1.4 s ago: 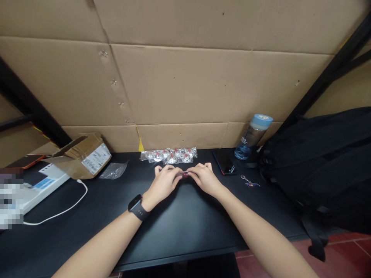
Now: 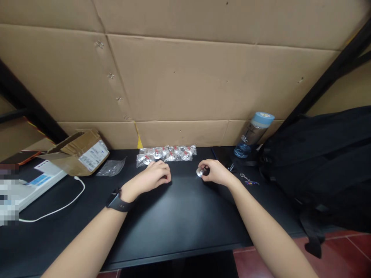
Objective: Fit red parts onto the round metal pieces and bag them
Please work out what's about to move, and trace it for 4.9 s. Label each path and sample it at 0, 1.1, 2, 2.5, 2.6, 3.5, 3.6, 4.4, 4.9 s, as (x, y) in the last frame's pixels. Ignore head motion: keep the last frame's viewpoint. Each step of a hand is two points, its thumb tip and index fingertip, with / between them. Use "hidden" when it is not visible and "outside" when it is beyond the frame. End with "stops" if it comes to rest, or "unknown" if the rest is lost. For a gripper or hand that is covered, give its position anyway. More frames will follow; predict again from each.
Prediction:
round silver metal disc: (201, 171) (198, 173) (194, 166) (184, 170) (184, 170) (184, 171) (184, 172) (186, 177) (189, 180)
small red plastic peg: hidden (191, 194) (185, 175) (180, 170) (180, 170) (182, 173) (183, 173) (188, 175) (189, 176)
left hand: (170, 180)/(169, 183) (191, 199)/(193, 195) (184, 177)/(184, 176) (180, 170)/(183, 172) (180, 171)/(183, 172) (180, 172)/(181, 172) (181, 173)/(181, 174) (166, 170)/(173, 172) (168, 175)/(166, 178)
right hand: (205, 177)/(199, 169) (199, 178)/(194, 173) (196, 174)/(190, 164) (184, 180)/(183, 164) (184, 180)/(184, 163) (187, 172)/(185, 172) (187, 171)/(185, 173) (190, 173)/(189, 176) (205, 184)/(199, 176)

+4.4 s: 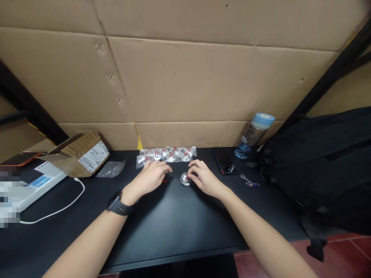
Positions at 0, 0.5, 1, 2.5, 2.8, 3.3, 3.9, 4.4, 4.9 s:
round silver metal disc: hidden (201, 179) (201, 183) (183, 174) (181, 175) (183, 175) (184, 180) (176, 181) (174, 180)
small red plastic peg: (165, 181) (166, 180) (169, 178) (180, 174) (179, 174) (181, 174) (184, 179) (175, 178) (173, 177)
left hand: (166, 172)/(173, 173) (167, 177)/(166, 179) (170, 175)/(169, 176) (183, 174)/(184, 176) (179, 175)/(181, 176) (180, 174)/(181, 175) (186, 182)/(186, 182) (175, 178)/(178, 181) (174, 175)/(176, 179)
right hand: (189, 175)/(189, 177) (205, 185)/(199, 177) (205, 190)/(197, 181) (182, 186)/(185, 169) (180, 185)/(184, 168) (186, 176)/(184, 177) (188, 178)/(188, 181) (191, 180)/(187, 181) (193, 178)/(192, 179)

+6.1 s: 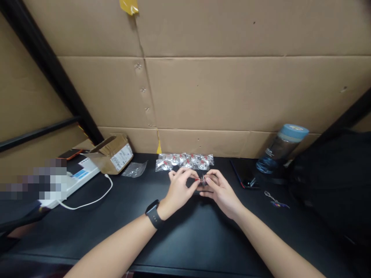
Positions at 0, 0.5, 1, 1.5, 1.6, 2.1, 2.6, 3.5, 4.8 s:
round silver metal disc: (205, 181) (204, 181) (203, 183) (205, 186) (204, 187) (217, 178) (224, 187) (217, 188) (202, 178)
round silver metal disc: (202, 181) (204, 181) (202, 183) (203, 184) (202, 185) (213, 176) (217, 185) (213, 188) (199, 177)
small red plastic peg: (207, 181) (211, 181) (207, 184) (209, 184) (209, 186) (220, 179) (224, 184) hidden hidden
small red plastic peg: (199, 181) (201, 182) (199, 183) (199, 186) (199, 187) (209, 177) hidden hidden hidden
small clear plastic bag: (134, 169) (134, 169) (134, 169) (142, 169) (143, 169) (194, 176) (204, 185) stops
left hand: (199, 180)/(199, 179) (199, 183)/(200, 184) (199, 184)/(201, 184) (152, 161)/(147, 157) (149, 165)/(145, 164) (197, 186)/(198, 188) (201, 204)/(209, 200) (202, 209)/(212, 199) (197, 206)/(209, 200)
right hand: (209, 178)/(208, 174) (211, 175)/(207, 172) (202, 192)/(202, 176) (204, 193)/(202, 178) (204, 193)/(202, 178) (214, 183)/(211, 171) (221, 192)/(217, 185) (213, 193)/(211, 186) (203, 183)/(207, 177)

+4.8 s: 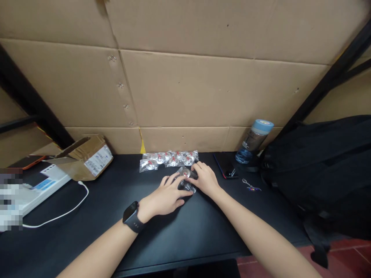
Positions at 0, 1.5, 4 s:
left hand: (183, 202)/(194, 194) (184, 183)/(183, 180) unknown

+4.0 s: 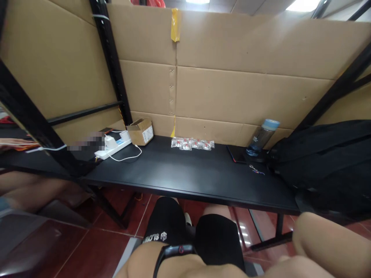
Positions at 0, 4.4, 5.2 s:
small clear plastic bag: hidden (190, 142) (200, 148)

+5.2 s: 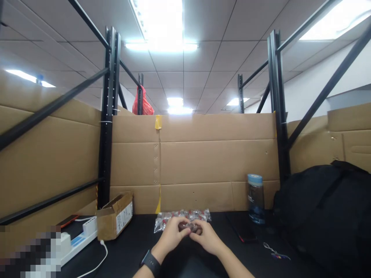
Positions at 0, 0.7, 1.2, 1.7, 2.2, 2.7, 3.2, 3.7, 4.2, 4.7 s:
small clear plastic bag: (191, 227) (188, 230) (194, 242) (193, 238) (192, 231) (191, 227) (190, 223) (150, 208) (138, 227) (138, 227)
round metal piece with red peg: (193, 228) (189, 229) (192, 235) (193, 238) (193, 237) (192, 241) (192, 242) (192, 244) (192, 241) (193, 239)
left hand: (189, 232)/(191, 226) (193, 242)/(189, 228) (189, 232)/(189, 226) (188, 224)/(188, 218) (186, 222)/(184, 212) (186, 220)/(186, 217) (186, 219)/(185, 214) (150, 214)/(149, 205) (168, 219)/(171, 217) (191, 229)/(191, 231)
right hand: (190, 238)/(188, 231) (193, 227)/(192, 226) (198, 236)/(193, 232) (195, 230)/(195, 231) (196, 224)/(197, 225) (194, 222)/(195, 220) (195, 220)/(196, 219) (195, 233)/(193, 226) (193, 235)/(193, 236) (191, 227)/(192, 226)

